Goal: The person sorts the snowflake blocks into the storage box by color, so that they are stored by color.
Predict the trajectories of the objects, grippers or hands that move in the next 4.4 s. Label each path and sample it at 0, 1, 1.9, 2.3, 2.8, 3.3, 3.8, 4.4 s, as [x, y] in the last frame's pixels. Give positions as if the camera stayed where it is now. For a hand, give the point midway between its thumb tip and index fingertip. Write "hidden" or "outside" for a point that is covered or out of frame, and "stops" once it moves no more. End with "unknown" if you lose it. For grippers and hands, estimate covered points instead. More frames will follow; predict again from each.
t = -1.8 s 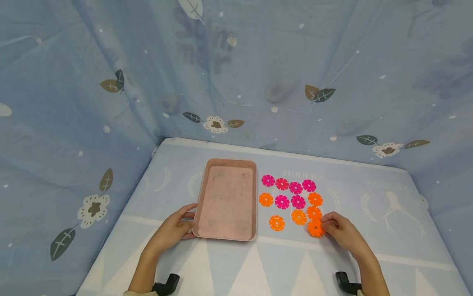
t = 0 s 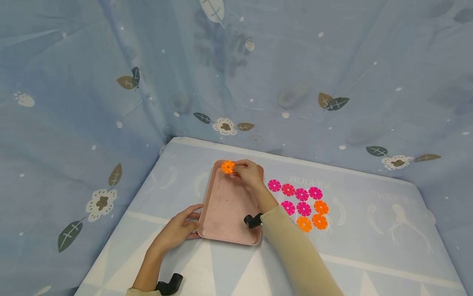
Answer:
right hand: [231, 166] [231, 166] [273, 188] [297, 201] [320, 212] [325, 219] [322, 223] [326, 223]

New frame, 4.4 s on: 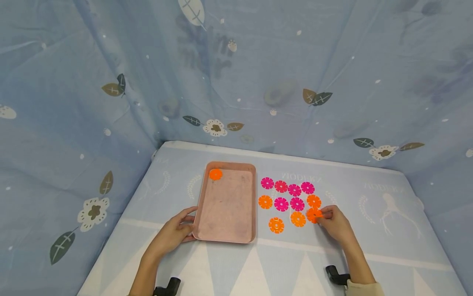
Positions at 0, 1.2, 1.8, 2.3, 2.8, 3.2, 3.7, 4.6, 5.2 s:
orange snowflake block: [314, 215] [298, 202] [275, 185] [244, 171] [227, 172] [227, 176] stops
right hand: [319, 217] [304, 200] [279, 184] [248, 170] [230, 172] [230, 176] [233, 169] [273, 188] [298, 204]

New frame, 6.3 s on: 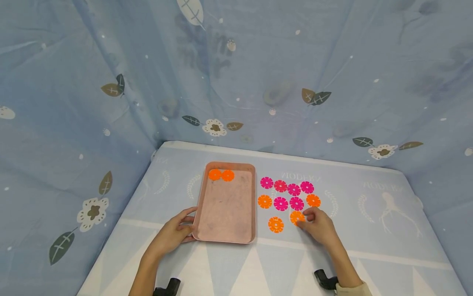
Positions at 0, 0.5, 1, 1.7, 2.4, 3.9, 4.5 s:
orange snowflake block: [297, 218] [298, 218] [299, 219] [287, 208] [258, 177] [243, 178] [243, 178]
right hand: [299, 220] [301, 221] [304, 218] [293, 206] [262, 176] [249, 167] [275, 174]

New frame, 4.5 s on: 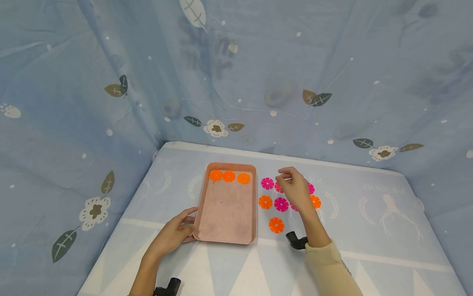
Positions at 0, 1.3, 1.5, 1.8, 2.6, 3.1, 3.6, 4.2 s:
orange snowflake block: [315, 202] [315, 202] [315, 202] [313, 202] [314, 202] [313, 202] [295, 190] [252, 174]
right hand: [276, 174] [321, 195] [318, 199] [316, 202] [318, 202] [318, 199] [298, 186] [256, 171]

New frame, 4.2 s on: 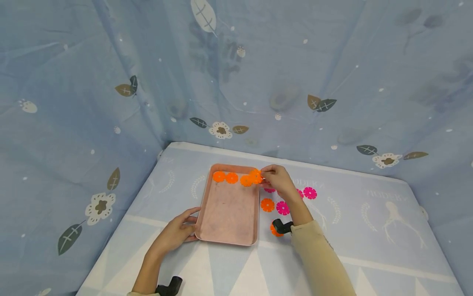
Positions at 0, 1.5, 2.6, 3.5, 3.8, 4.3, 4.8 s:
orange snowflake block: [256, 176] [217, 189] stops
right hand: [260, 173] [222, 181] [269, 200] [279, 228] [278, 230] [282, 227] [283, 223]

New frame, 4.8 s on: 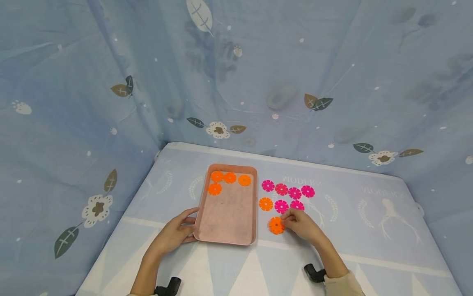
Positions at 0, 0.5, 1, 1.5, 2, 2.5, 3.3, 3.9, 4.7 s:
orange snowflake block: [276, 225] [272, 210] [250, 183] [229, 179] [229, 189] stops
right hand: [281, 222] [274, 207] [252, 180] [232, 178] [232, 186] [236, 181] [260, 186] [267, 195] [264, 204]

